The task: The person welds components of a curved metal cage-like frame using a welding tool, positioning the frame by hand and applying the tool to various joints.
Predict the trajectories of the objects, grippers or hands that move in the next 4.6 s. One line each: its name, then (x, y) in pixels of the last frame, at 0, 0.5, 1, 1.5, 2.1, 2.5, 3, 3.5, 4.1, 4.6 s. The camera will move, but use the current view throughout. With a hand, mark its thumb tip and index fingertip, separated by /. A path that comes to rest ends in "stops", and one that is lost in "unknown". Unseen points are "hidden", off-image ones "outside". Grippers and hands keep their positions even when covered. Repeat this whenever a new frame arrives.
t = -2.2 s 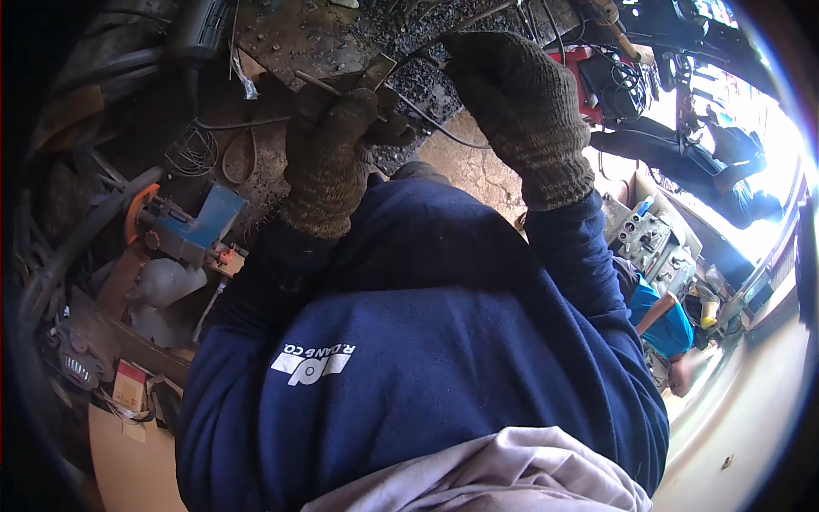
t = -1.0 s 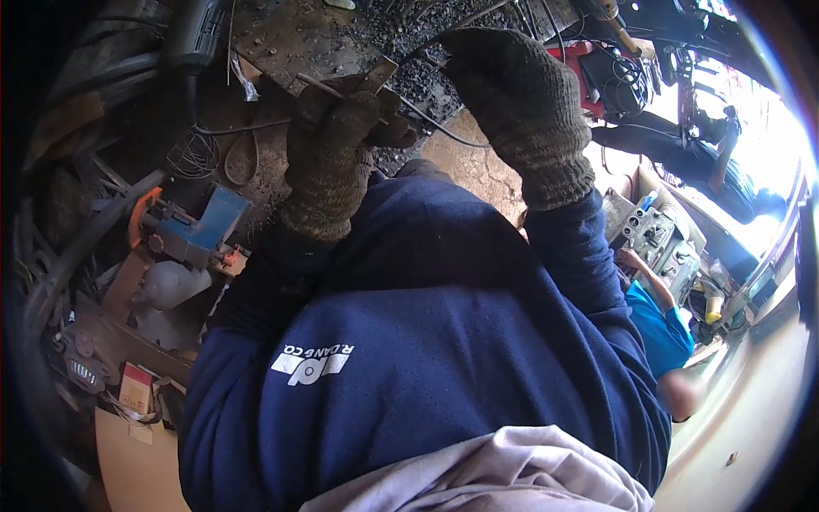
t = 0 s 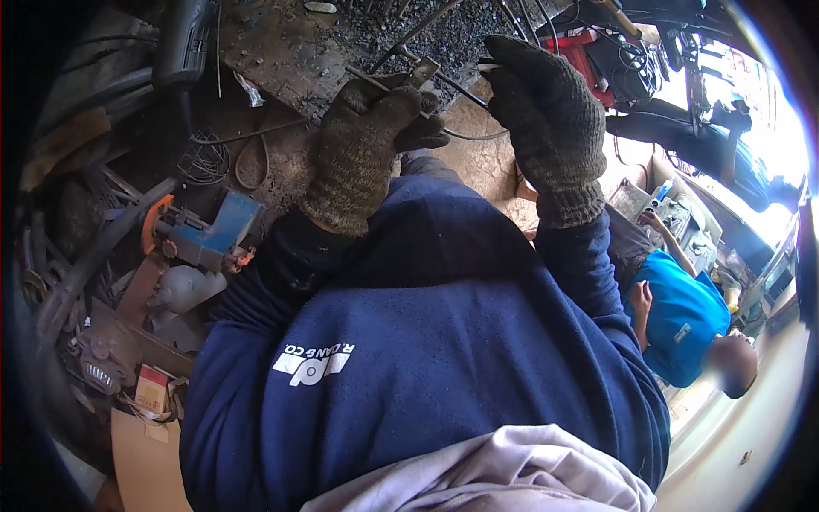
flat metal strip with thin cross rod: (416, 81) (418, 81) (415, 84) (415, 81) (429, 92) (431, 91) (434, 92) (434, 93) (431, 93) (448, 103)
small white chalk piece: (488, 67) (463, 72) hidden hidden (503, 73) (496, 77) (487, 83) (501, 73) (520, 61) (523, 92)
left hand: (414, 100)/(419, 83) (415, 98)/(423, 79) (421, 102)/(424, 96) (407, 99)/(418, 87) (427, 104)/(438, 97) (425, 113)/(441, 100) (430, 101)/(443, 94) (428, 105)/(442, 100) (427, 105)/(436, 98) (444, 112)/(451, 106)
right hand: (497, 79)/(500, 48) (471, 77)/(468, 51) (451, 82)/(440, 58) (482, 65)/(484, 34) (513, 85)/(515, 61) (505, 87)/(506, 63) (496, 94)/(492, 65) (471, 98)/(465, 73) (527, 71)/(528, 51) (532, 104)/(531, 75)

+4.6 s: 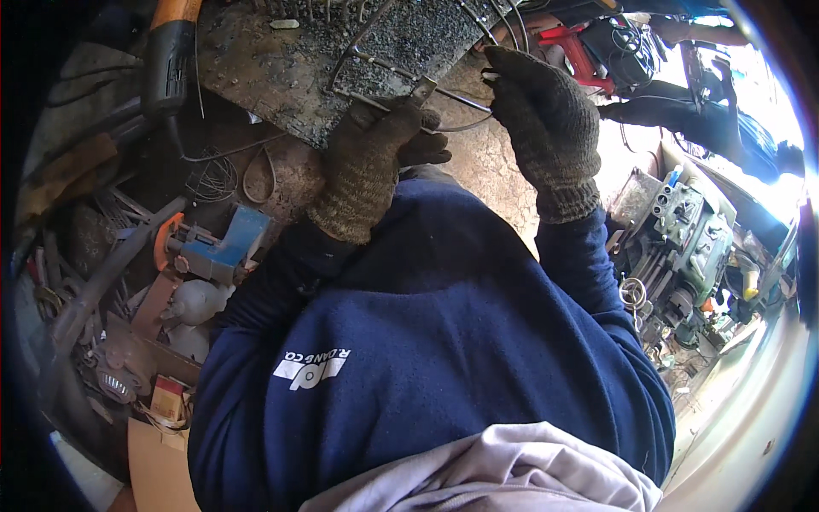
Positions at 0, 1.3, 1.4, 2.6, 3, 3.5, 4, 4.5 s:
flat metal strip with thin cross rod: (417, 97) (417, 93) (417, 94) (427, 105) (428, 104) (429, 103) (428, 106) (438, 104)
small white chalk piece: (490, 76) hidden hidden (489, 91) (469, 97) (501, 85) (532, 74) (514, 100)
left hand: (413, 106)/(423, 101) (415, 103)/(426, 105) (415, 105)/(425, 104) (421, 114)/(433, 113) (428, 112)/(437, 109) (428, 115)/(437, 110) (420, 120)/(433, 115) (435, 115)/(442, 101)
right hand: (501, 86)/(497, 57) (449, 98)/(440, 75) (447, 97)/(439, 76) (498, 98)/(494, 74) (480, 107)/(472, 80) (456, 110)/(447, 84) (537, 84)/(540, 63) (516, 109)/(516, 80)

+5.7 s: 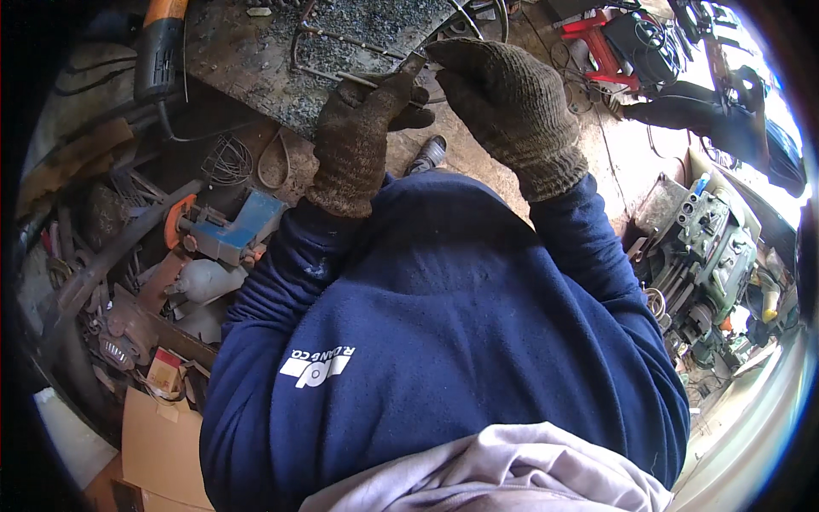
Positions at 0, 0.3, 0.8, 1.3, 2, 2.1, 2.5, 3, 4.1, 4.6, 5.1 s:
flat metal strip with thin cross rod: (406, 73) (408, 72) (404, 75) (420, 89) (351, 80) (352, 80) (350, 80) (354, 82) (420, 84) stops
small white chalk piece: (434, 65) (432, 66) (504, 38) (471, 78) (434, 60) (433, 62) hidden hidden (480, 75) (459, 78) (448, 72)
left hand: (397, 88)/(412, 70) (397, 82)/(412, 71) (400, 86)/(412, 78) (415, 99)/(428, 91) (347, 100)/(353, 89) (344, 99)/(356, 91) (348, 96)/(362, 77) (357, 106)/(365, 68) (419, 93)/(430, 83) (423, 107)/(432, 78) (431, 126)/(445, 77)
right hand: (441, 78)/(437, 51) (435, 74)/(428, 40) (511, 41)/outside (479, 85)/(471, 60) (440, 74)/(444, 50) (439, 75)/(442, 49) (452, 80)/(456, 57) (424, 70)/(428, 45) (490, 88)/(483, 63) (470, 93)/(466, 66) (453, 89)/(454, 63)

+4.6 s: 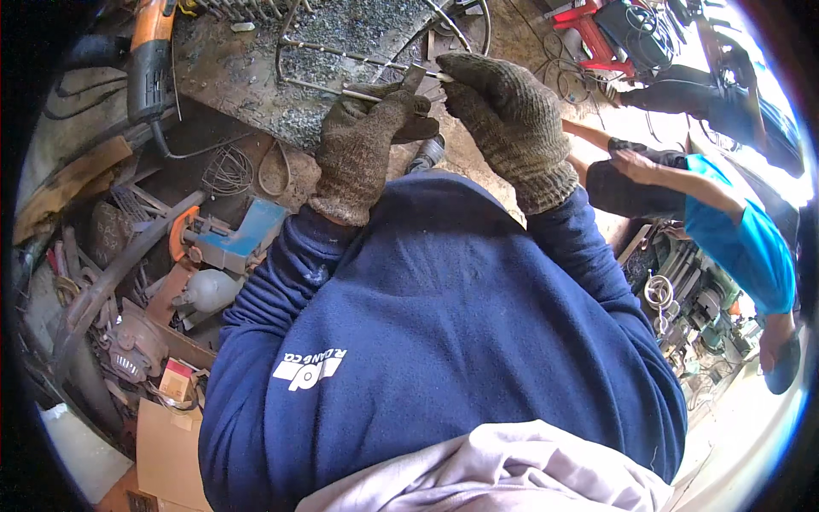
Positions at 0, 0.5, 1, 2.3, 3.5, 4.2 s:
flat metal strip with thin cross rod: (407, 86) (409, 83) (406, 84) (420, 89) (430, 93) (421, 88)
small white chalk piece: (444, 77) (433, 72) hidden (444, 80) (481, 86) (461, 85)
left hand: (411, 109)/(419, 79) (420, 127)/(430, 77) (414, 104)/(415, 87) (432, 100)/(430, 92) (429, 104)/(431, 94) (423, 101)/(420, 95)
right hand: (457, 91)/(450, 65) (438, 89)/(437, 63) (436, 99)/(436, 75) (453, 93)/(448, 72) (487, 98)/(487, 77) (464, 102)/(456, 75)

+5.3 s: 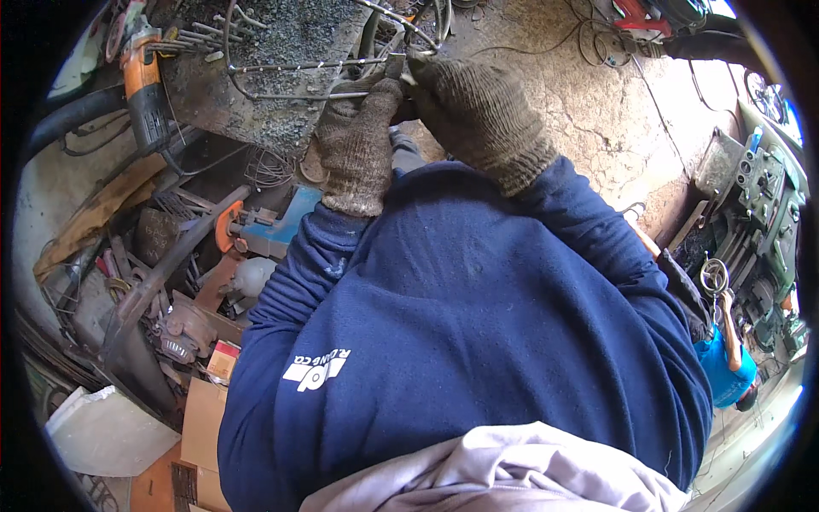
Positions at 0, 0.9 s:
flat metal strip with thin cross rod: (393, 72) (242, 97)
small white chalk piece: (408, 78) (487, 67)
left hand: (396, 87)/(397, 79) (247, 102)/(250, 105)
right hand: (419, 90)/(421, 81) (489, 78)/(483, 59)

